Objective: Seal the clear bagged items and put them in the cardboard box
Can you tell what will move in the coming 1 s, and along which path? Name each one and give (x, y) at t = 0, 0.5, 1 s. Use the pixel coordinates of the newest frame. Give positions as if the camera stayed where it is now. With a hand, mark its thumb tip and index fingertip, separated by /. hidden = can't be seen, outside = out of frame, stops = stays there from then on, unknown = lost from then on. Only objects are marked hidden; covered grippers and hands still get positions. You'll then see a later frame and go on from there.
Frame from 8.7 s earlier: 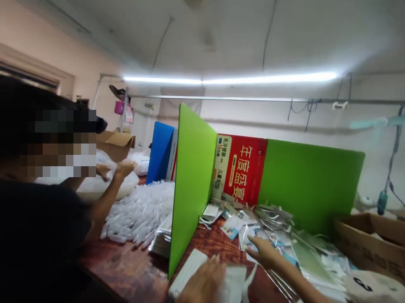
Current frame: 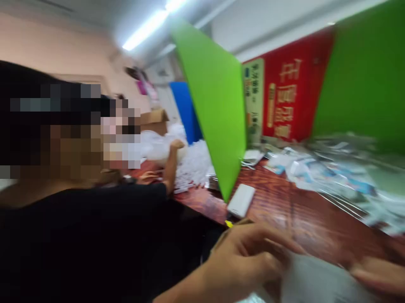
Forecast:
clear bag with printed card: (320, 282) (324, 270) outside
left hand: (292, 268)/(297, 254) (281, 233)/(284, 240) (278, 253)/(276, 259)

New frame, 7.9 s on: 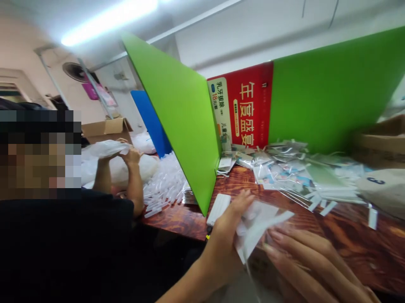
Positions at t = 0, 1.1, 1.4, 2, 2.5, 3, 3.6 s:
clear bag with printed card: (258, 227) (247, 234) (257, 245) (253, 274) (230, 256) (264, 298) (278, 292)
left hand: (258, 227)/(258, 198) (232, 224)/(238, 202) (252, 248)/(251, 211) (248, 247)/(259, 256) (211, 228)/(211, 223) (244, 247)/(245, 239) (242, 262)/(250, 265)
right hand: (284, 276)/(263, 253) (255, 250)/(235, 230) (263, 255)/(243, 245) (250, 240)/(239, 233) (300, 270)/(299, 280) (277, 248)/(268, 242) (298, 257)/(290, 256)

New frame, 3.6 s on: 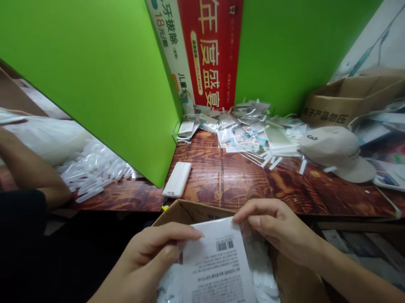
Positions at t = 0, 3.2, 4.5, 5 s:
clear bag with printed card: hidden (134, 223) (190, 217) (206, 231)
left hand: (183, 240)/(193, 239) (135, 216)/(141, 185) (167, 216)/(182, 195) (202, 240)/(203, 227)
right hand: (241, 223)/(234, 223) (149, 263)/(102, 248) (205, 217)/(175, 218) unknown

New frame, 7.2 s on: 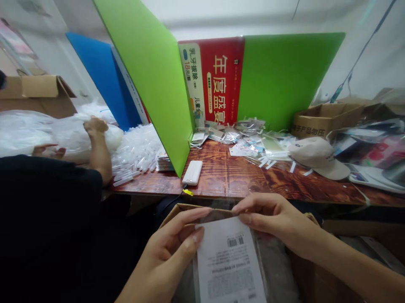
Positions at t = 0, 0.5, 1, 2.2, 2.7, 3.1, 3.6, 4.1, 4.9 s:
clear bag with printed card: (228, 261) (222, 252) (217, 244) hidden hidden hidden hidden hidden hidden
clear bag with printed card: hidden hidden hidden (197, 136) (197, 136) (196, 136) (212, 164) (207, 185) (213, 193)
right hand: (235, 218)/(231, 219) (260, 204)/(255, 209) (249, 222)/(245, 222) (241, 171)/(235, 174) (196, 152)/(195, 147) (198, 137)/(196, 135) (225, 156)/(214, 146) (218, 199)/(199, 191) (220, 186)/(213, 187)

